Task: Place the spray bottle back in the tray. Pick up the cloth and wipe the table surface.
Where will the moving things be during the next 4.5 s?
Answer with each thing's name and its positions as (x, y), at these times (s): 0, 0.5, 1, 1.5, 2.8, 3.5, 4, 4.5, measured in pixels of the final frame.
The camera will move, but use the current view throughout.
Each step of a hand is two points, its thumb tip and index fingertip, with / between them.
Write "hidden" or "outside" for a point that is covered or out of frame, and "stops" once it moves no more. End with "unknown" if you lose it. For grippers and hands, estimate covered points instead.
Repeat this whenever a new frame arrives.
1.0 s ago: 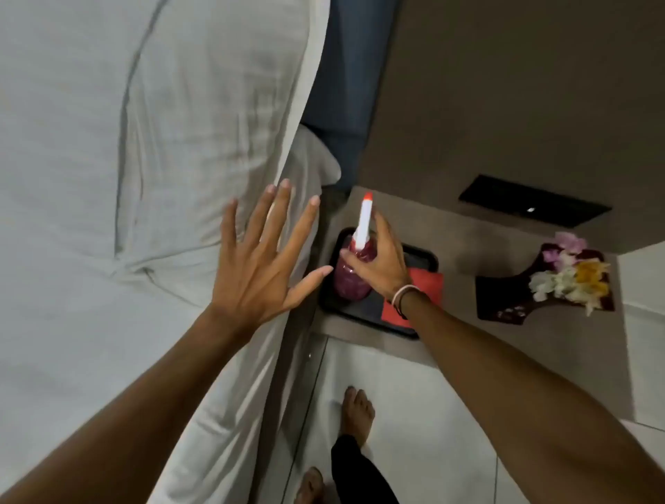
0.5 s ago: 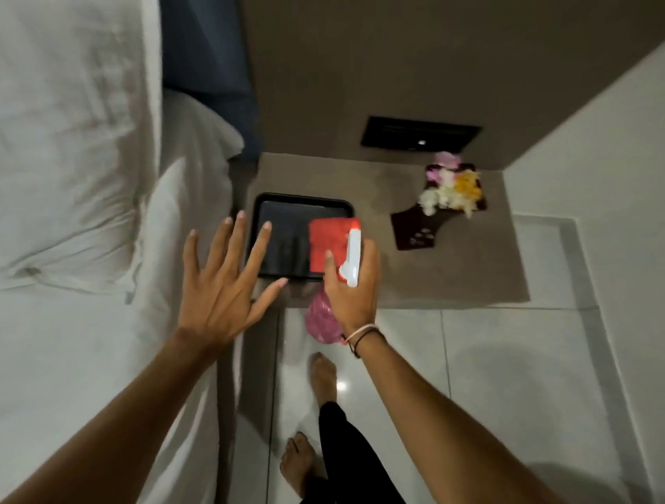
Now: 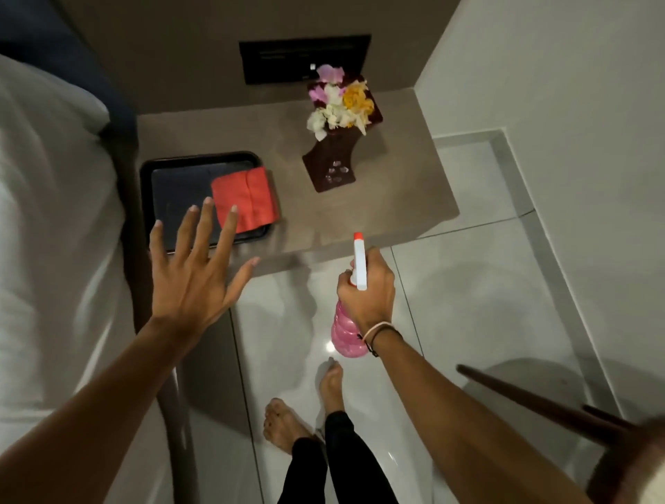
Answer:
pink spray bottle: (352, 312) (335, 307) (198, 186) (116, 172) (158, 169) stops
folded red cloth: (244, 198) (244, 198) (244, 198) (244, 198) (254, 202) (354, 228) (373, 222) (400, 177)
left hand: (251, 261)/(227, 209) (234, 252)/(206, 201) (118, 226)/(55, 173) (88, 211)/(27, 157) (246, 203)/(229, 202) (344, 156)/(333, 157) (383, 113)/(376, 78) (373, 82)/(370, 54)
right hand: (344, 273)/(355, 269) (318, 267)/(338, 249) (171, 133)/(195, 133) (78, 130)/(104, 125) (275, 210)/(277, 205) (361, 225)/(349, 218) (375, 220)/(367, 215) (392, 184)/(408, 180)

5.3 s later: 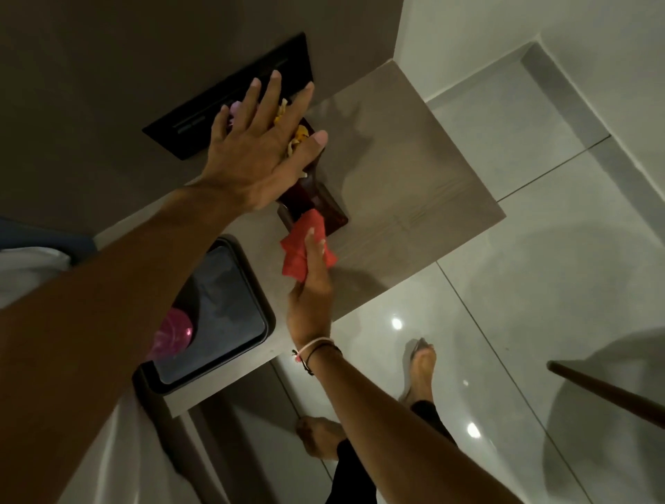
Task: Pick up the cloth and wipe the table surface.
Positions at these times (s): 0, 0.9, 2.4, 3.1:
folded red cloth: (306, 245) (318, 223) (311, 245) (399, 250)
right hand: (299, 279)/(316, 237) (306, 263)/(320, 217) (310, 244)/(321, 227) (395, 246)/(408, 230)

